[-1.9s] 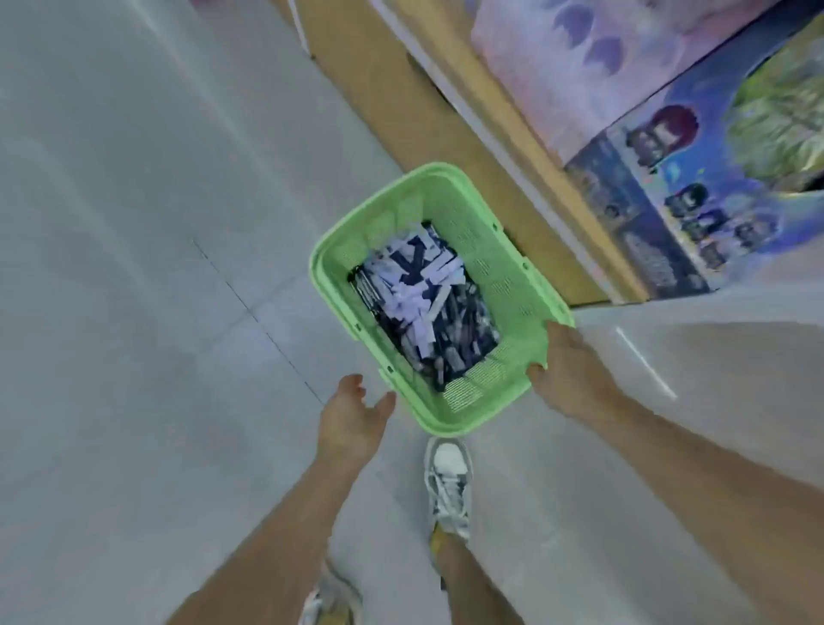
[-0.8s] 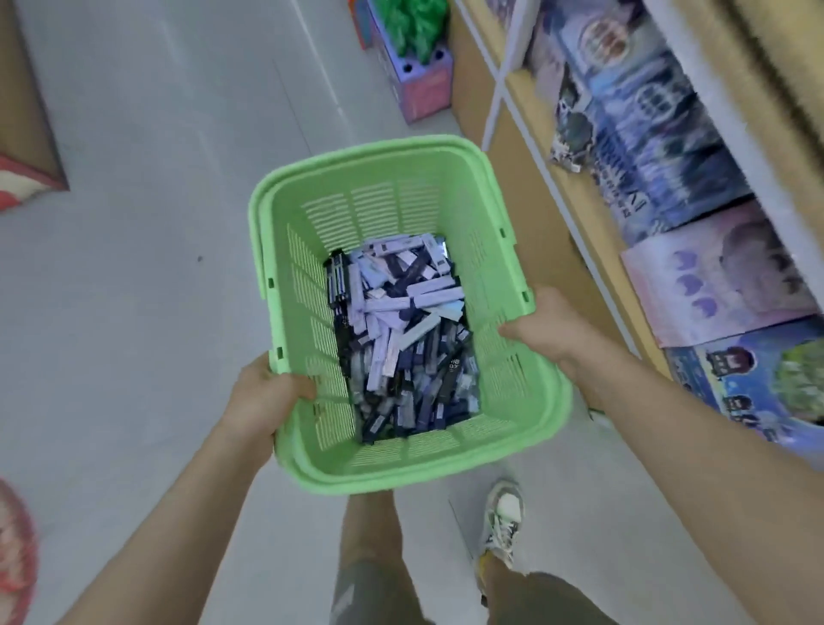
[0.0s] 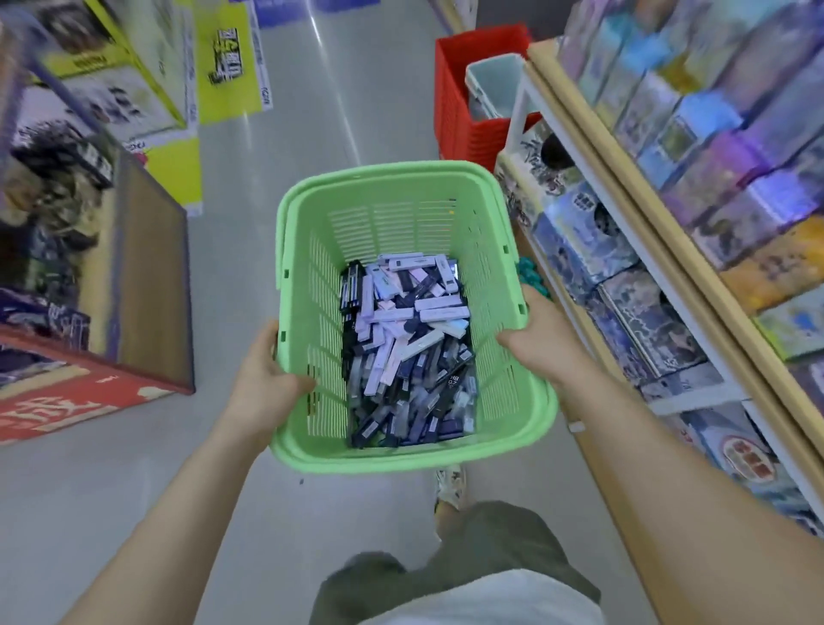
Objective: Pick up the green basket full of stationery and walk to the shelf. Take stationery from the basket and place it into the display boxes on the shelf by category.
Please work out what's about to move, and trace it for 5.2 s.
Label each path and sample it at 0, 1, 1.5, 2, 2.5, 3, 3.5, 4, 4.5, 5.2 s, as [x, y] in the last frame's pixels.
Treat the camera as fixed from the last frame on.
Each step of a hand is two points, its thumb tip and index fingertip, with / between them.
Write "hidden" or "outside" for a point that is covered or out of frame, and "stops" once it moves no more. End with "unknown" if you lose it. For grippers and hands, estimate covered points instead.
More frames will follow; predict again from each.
green plastic basket: [412, 316] outside outside outside outside outside outside stops
left hand: [313, 382]/[305, 333] outside outside outside outside outside outside outside [418, 4]/[426, 2] [412, 9]/[419, 11]
right hand: [498, 331]/[497, 289] outside outside outside outside outside outside outside [427, 7]/[430, 10] [421, 10]/[432, 20]

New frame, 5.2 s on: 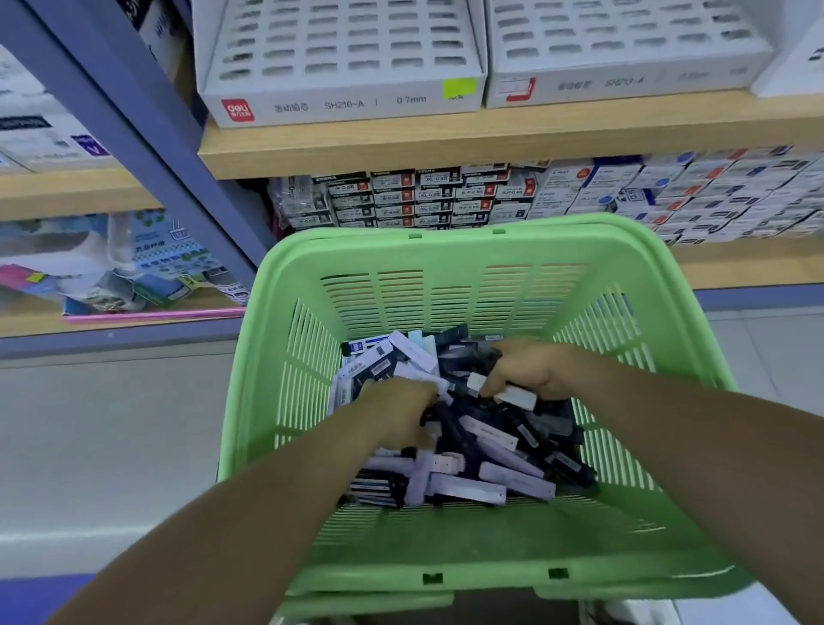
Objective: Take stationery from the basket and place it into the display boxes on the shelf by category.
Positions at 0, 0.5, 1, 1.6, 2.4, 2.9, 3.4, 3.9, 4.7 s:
black HB 0.7 lead case: hidden hidden hidden [497, 304] [507, 187] outside outside outside outside
navy blue lead case: hidden [420, 318] [455, 311] [456, 302] [434, 222] outside outside outside outside
blue, white and black striped lead case: hidden hidden hidden [580, 214] [546, 214] outside outside outside outside
black HB 0.7 lead case: hidden hidden hidden hidden hidden [615, 81] [725, 47] [683, 84] [648, 55]
pink lead case: hidden [453, 374] [518, 365] [592, 247] [551, 233] [645, 26] outside [687, 44] outside
white lead case: [505, 392] [535, 357] [548, 403] [558, 290] [524, 290] [663, 74] [753, 52] [708, 84] [682, 59]
left hand: [435, 444]/[432, 407] [447, 330]/[443, 312] [484, 302]/[483, 305] [504, 326]/[487, 337] [537, 229]/[492, 255] outside outside outside outside
right hand: [475, 402]/[479, 362] [500, 354]/[496, 354] [475, 348]/[475, 351] [572, 189]/[558, 193] [508, 160]/[475, 200] outside outside outside outside

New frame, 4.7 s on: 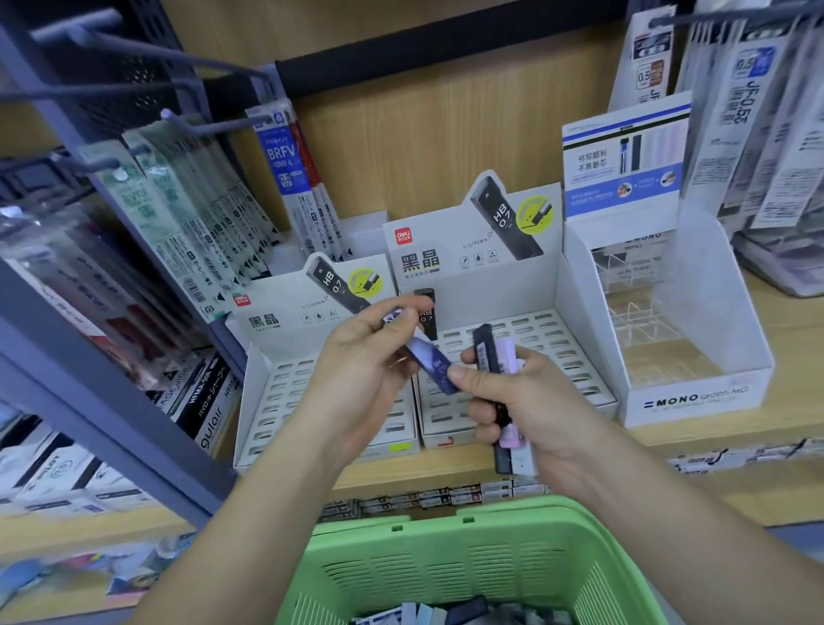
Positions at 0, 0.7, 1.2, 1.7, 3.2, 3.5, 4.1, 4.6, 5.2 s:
navy blue lead case: [426, 354] [554, 277] [592, 225] [584, 248] [587, 232] stops
blue, white and black striped lead case: [491, 374] [645, 258] [677, 274] [662, 272] [607, 173] [609, 236] stops
black HB 0.7 lead case: [501, 454] [643, 339] [667, 340] [673, 352] [673, 327] [669, 313] [683, 279] [667, 238] [509, 283]
pink lead case: [510, 393] [664, 299] [682, 313] [687, 309] [702, 299] [697, 295] [707, 284] [700, 241] [582, 282]
white lead case: [523, 456] [664, 347] [683, 349] [685, 358] [687, 343] [680, 335] [683, 317] [669, 332] [605, 352]
left hand: [416, 315]/[435, 310] [559, 278]/[605, 213] [603, 217]/[610, 184] [595, 207]/[594, 195] [592, 143]/[603, 122] [619, 199]/[622, 184] [666, 197]/[656, 220] [652, 260]/[647, 245] [469, 263]/[475, 248]
right hand: [443, 372]/[461, 359] [615, 251]/[616, 244] [666, 248]/[657, 250] [665, 236]/[636, 258] [665, 257]/[674, 249] [669, 259]/[678, 246] [688, 214]/[685, 220] [662, 209]/[643, 242] [531, 268]/[532, 304]

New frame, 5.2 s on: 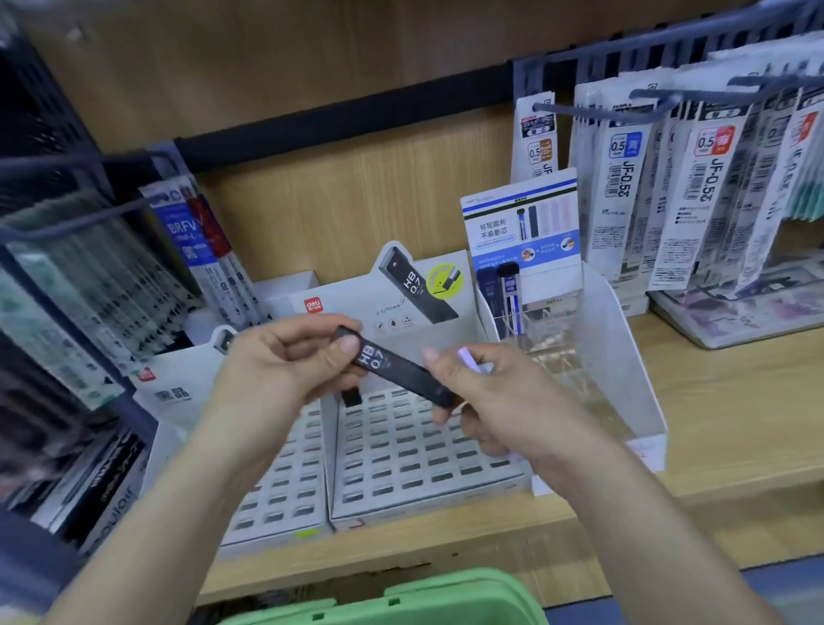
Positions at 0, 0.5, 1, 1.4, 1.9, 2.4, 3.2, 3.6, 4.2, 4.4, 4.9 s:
black HB 0.7 lead case: [394, 367] [322, 379] [342, 389] [346, 387] stops
pink lead case: [470, 362] [446, 396] [449, 414] [435, 420] [375, 440] [394, 426] [520, 262] [539, 281] [538, 295] stops
white lead case: [506, 427] [461, 443] [476, 479] [474, 474] [444, 484] [437, 478] [590, 365] [597, 336] [609, 331] stops
left hand: [357, 346]/[364, 330] [313, 365]/[319, 349] [325, 368]/[332, 353] [326, 363]/[340, 352] [352, 434]/[349, 415] [354, 465]/[361, 442] [496, 232]/[507, 224] [541, 245]/[540, 234] [540, 258]/[538, 249] [529, 252]/[540, 244] [560, 260]/[539, 252]
right hand: [419, 350]/[423, 385] [435, 365]/[416, 356] [433, 394]/[416, 388] [418, 398]/[412, 394] [365, 444]/[368, 432] [375, 425]/[363, 417] [591, 343]/[592, 305] [600, 327]/[607, 294] [610, 308]/[612, 287] stops

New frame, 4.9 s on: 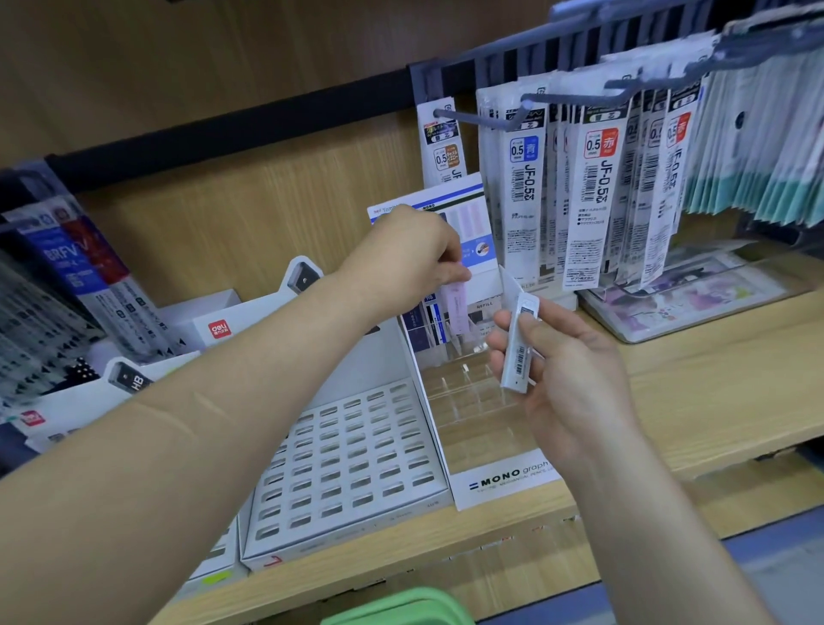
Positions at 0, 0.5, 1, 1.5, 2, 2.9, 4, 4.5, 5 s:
white lead case: [520, 341] [515, 342] [490, 335] [467, 279] [477, 303] [474, 293] stops
left hand: [470, 268]/[453, 260] [461, 252]/[438, 256] [463, 313]/[477, 283] [448, 257]/[472, 254] [469, 259]/[496, 250] outside outside outside outside
right hand: [514, 316]/[516, 297] [487, 321]/[485, 303] [487, 301]/[456, 321] [546, 331]/[540, 310] [530, 346]/[517, 320] outside outside outside outside

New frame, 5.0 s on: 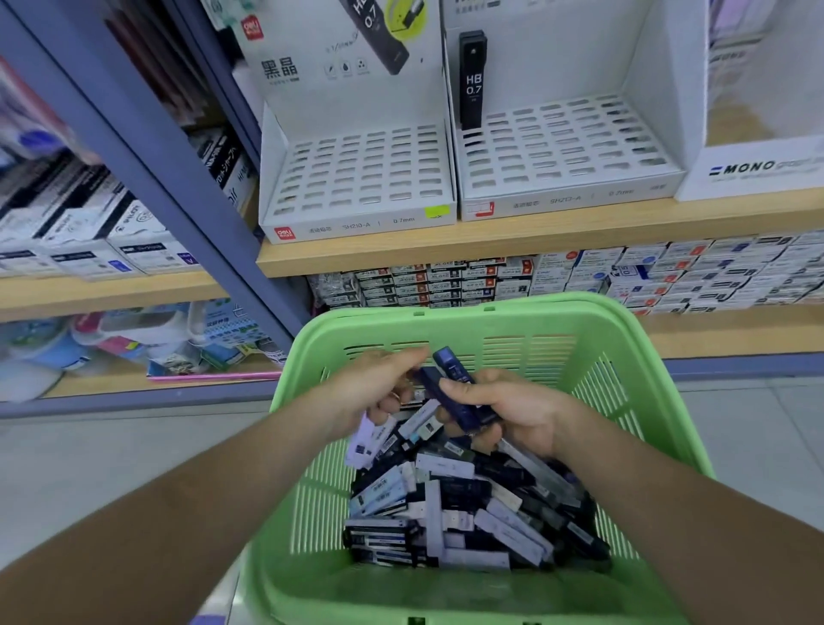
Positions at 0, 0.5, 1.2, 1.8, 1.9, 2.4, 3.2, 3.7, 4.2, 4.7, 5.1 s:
lavender lead case: [368, 438] [364, 313] [389, 169] [575, 38] [604, 18] outside outside outside outside outside outside
bunch of dark blue and grey lead cases: [457, 392] [411, 337] [476, 152] [690, 65] [715, 57] outside outside outside outside outside outside
left hand: [429, 355]/[428, 384] [347, 306]/[368, 255] [371, 184]/[365, 167] outside outside [814, 36]/outside outside outside outside outside outside
right hand: [435, 392]/[436, 408] [388, 338]/[368, 332] [430, 155]/[437, 165] [630, 51]/[636, 54] [657, 44]/[661, 50] outside outside outside outside outside outside

